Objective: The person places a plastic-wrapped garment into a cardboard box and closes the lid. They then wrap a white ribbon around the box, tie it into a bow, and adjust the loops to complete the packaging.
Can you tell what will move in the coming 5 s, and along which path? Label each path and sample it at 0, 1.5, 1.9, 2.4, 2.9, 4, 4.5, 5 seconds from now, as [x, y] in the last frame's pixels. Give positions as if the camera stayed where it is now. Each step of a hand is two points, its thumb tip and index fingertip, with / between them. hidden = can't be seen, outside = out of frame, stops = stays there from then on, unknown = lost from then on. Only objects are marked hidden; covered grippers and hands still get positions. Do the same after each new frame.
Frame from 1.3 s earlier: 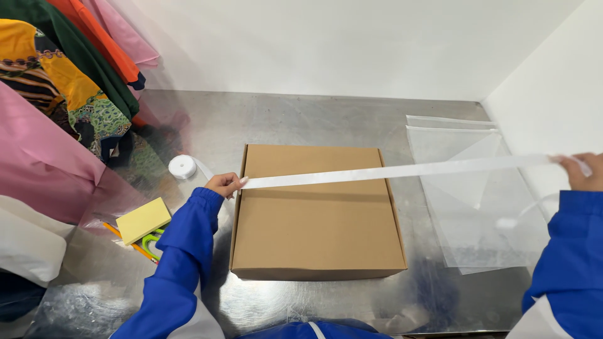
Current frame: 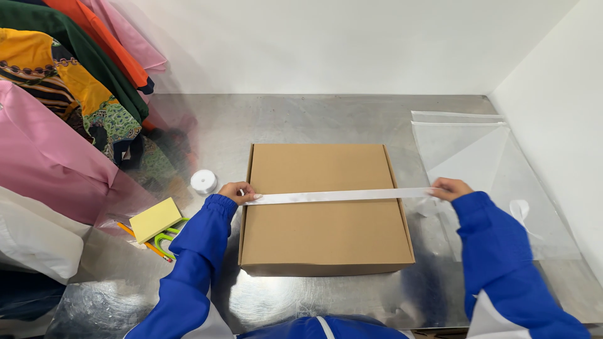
brown cardboard box: [324, 208] [324, 208] [324, 208] [324, 208] [324, 208] [324, 216] [334, 134] [337, 128]
white satin ribbon: [343, 195] [307, 196] [320, 194] [325, 202] [317, 210] [323, 196] [262, 180] [315, 176]
white ribbon spool: [204, 182] [152, 179] [148, 187] [148, 187] [148, 187] [148, 187] [182, 196] [217, 211]
left hand: [258, 195]/[254, 193] [186, 185]/[188, 168] [283, 173]/[283, 163] [296, 200]/[294, 204] [234, 206]/[232, 216] [242, 203]/[239, 211] [248, 166]/[253, 166] [319, 167]/[322, 168]
right hand: [426, 190]/[428, 191] [353, 201]/[360, 197] [355, 196]/[359, 193] [359, 201]/[359, 202] [396, 205]/[400, 209] [394, 194]/[393, 197] [406, 163]/[397, 168] [359, 163]/[361, 162]

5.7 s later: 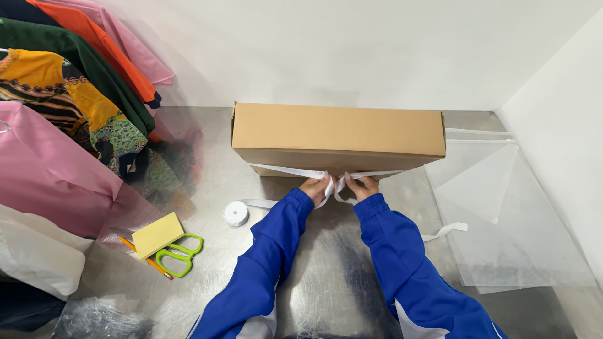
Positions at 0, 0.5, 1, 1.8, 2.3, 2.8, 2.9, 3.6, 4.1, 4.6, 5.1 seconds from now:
brown cardboard box: [338, 140] [338, 140] [338, 140] [338, 140] [338, 140] [338, 140] [338, 140] [338, 140] [338, 140] [338, 140] [343, 120]
white satin ribbon: [334, 183] [336, 184] [337, 180] [333, 172] [332, 173] [331, 168] [333, 169] [329, 170] [329, 168] [330, 164] [332, 154]
left hand: [333, 172]/[337, 176] [337, 172]/[342, 176] [342, 166]/[340, 175] [343, 162]/[331, 167] [326, 180]/[318, 188] [334, 147]/[336, 157] [344, 148]/[343, 158] [346, 114]/[345, 107] [336, 114]/[346, 103] [336, 98]/[334, 97] [341, 76]/[342, 75]
right hand: [341, 170]/[349, 174] [340, 171]/[348, 177] [333, 171]/[344, 175] [334, 176]/[336, 177] [337, 170]/[344, 172] [329, 174]/[333, 171] [322, 176]/[329, 174] [327, 181]/[330, 179] [323, 188]/[330, 187] stops

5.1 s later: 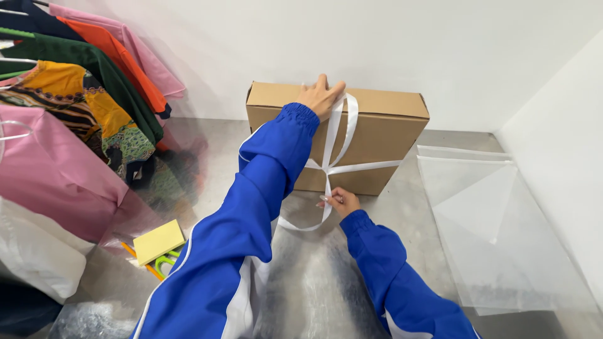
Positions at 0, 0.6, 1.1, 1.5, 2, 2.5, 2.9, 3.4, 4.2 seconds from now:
brown cardboard box: [337, 136] [340, 135] [341, 144] [341, 149] [341, 151] [340, 141] stops
white satin ribbon: [328, 169] [329, 169] [334, 176] [332, 177] [324, 214] [316, 211] [316, 208] [314, 202] [313, 210]
left hand: [338, 94]/[340, 93] [333, 104]/[336, 99] [331, 103]/[334, 101] [333, 108]/[325, 105] [329, 105]/[333, 113] [290, 157]/[291, 154] [299, 227]/[297, 225] [295, 200]/[294, 202] [258, 187]/[244, 187]
right hand: [320, 198]/[324, 197] [328, 200]/[331, 197] [334, 202]/[342, 201] [335, 198]/[342, 198] [337, 203]/[338, 198] [336, 201]/[339, 196] [332, 206]/[338, 206] [337, 204]/[338, 201] [390, 206]/[394, 213]

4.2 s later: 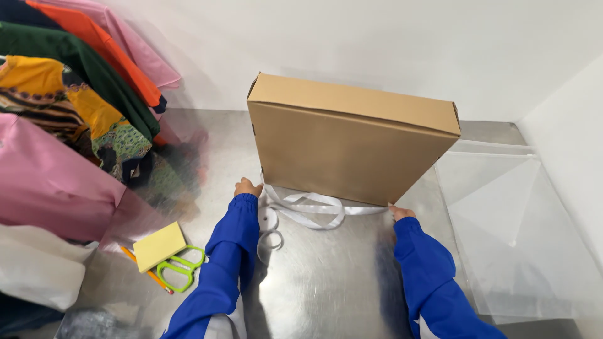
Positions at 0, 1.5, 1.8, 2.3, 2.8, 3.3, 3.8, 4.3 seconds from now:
white satin ribbon: [318, 207] [322, 206] [321, 206] [319, 206] [316, 206] [344, 191] [342, 179] [330, 175]
left hand: [261, 184]/[246, 183] [261, 152]/[260, 152] [264, 138]/[265, 141] [259, 126]/[264, 127] [282, 174]/[280, 176] [347, 189]/[351, 191] [348, 183]/[342, 182] [332, 171]/[324, 171]
right hand: [399, 204]/[403, 209] [417, 165]/[416, 164] [417, 163]/[417, 160] [427, 159]/[432, 155] [411, 189]/[411, 189] [359, 180]/[365, 174] [345, 178]/[348, 176] [335, 188]/[333, 186]

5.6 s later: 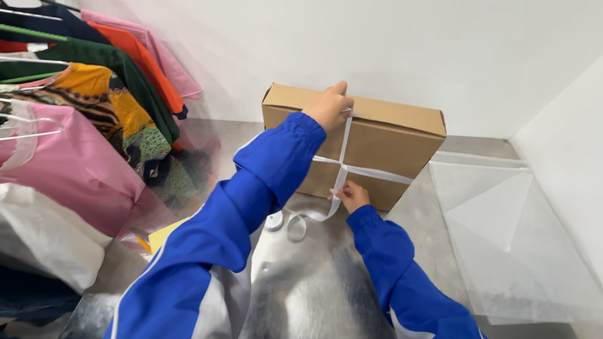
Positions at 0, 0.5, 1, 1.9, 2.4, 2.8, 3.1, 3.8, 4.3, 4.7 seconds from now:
brown cardboard box: [351, 146] [351, 146] [351, 145] [353, 149] [339, 153] [300, 156] [294, 190] [299, 217] [307, 212] [318, 202]
white satin ribbon: [342, 169] [342, 165] [341, 168] [340, 180] [335, 185] [316, 191] [389, 170] [335, 183] [323, 177] [321, 179]
left hand: [353, 113]/[348, 109] [364, 105]/[354, 103] [365, 106]/[359, 106] [341, 150]/[333, 133] [327, 154]/[311, 140] [267, 179]/[246, 172] [244, 208]/[226, 204] [274, 232]/[265, 236] [288, 234]/[297, 230] [316, 244]/[323, 242]
right hand: [333, 191]/[337, 187] [324, 194]/[327, 191] [327, 197]/[329, 193] [337, 198]/[340, 198] [344, 203]/[349, 200] [351, 179]/[349, 173] [354, 164]/[350, 162] [374, 142]/[361, 148] [337, 134]/[339, 119] [323, 182]/[318, 173]

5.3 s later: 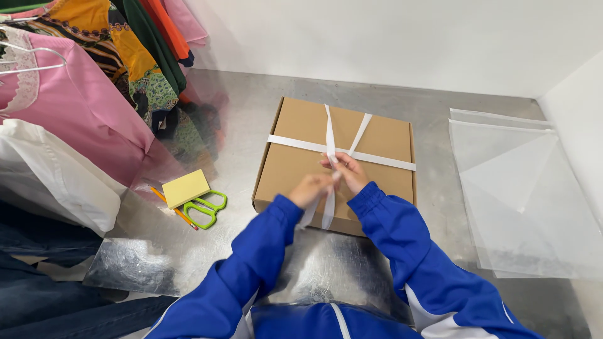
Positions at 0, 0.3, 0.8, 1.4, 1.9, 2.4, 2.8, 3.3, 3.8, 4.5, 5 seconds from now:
white satin ribbon: [332, 160] [339, 148] [349, 142] [353, 146] [353, 149] [345, 151] [349, 149] [344, 151] [347, 152] [349, 156] [341, 148]
left hand: [336, 179]/[338, 185] [347, 133]/[346, 138] [327, 116]/[336, 118] [352, 158]/[357, 149] [354, 153]/[354, 150] [352, 159]/[350, 155] [348, 159]/[348, 155] [337, 148]/[334, 147] [351, 164]/[350, 161] [357, 169]/[360, 168] [332, 117]/[335, 116]
right hand: [331, 160]/[325, 153] [340, 138]/[338, 124] [348, 134]/[355, 112] [360, 125]/[361, 123] [361, 129]/[364, 128] [408, 124]/[416, 125] [348, 148]/[351, 146] [349, 137]/[352, 139] [352, 133]/[354, 133] [348, 135]/[349, 138] [338, 143]/[341, 142]

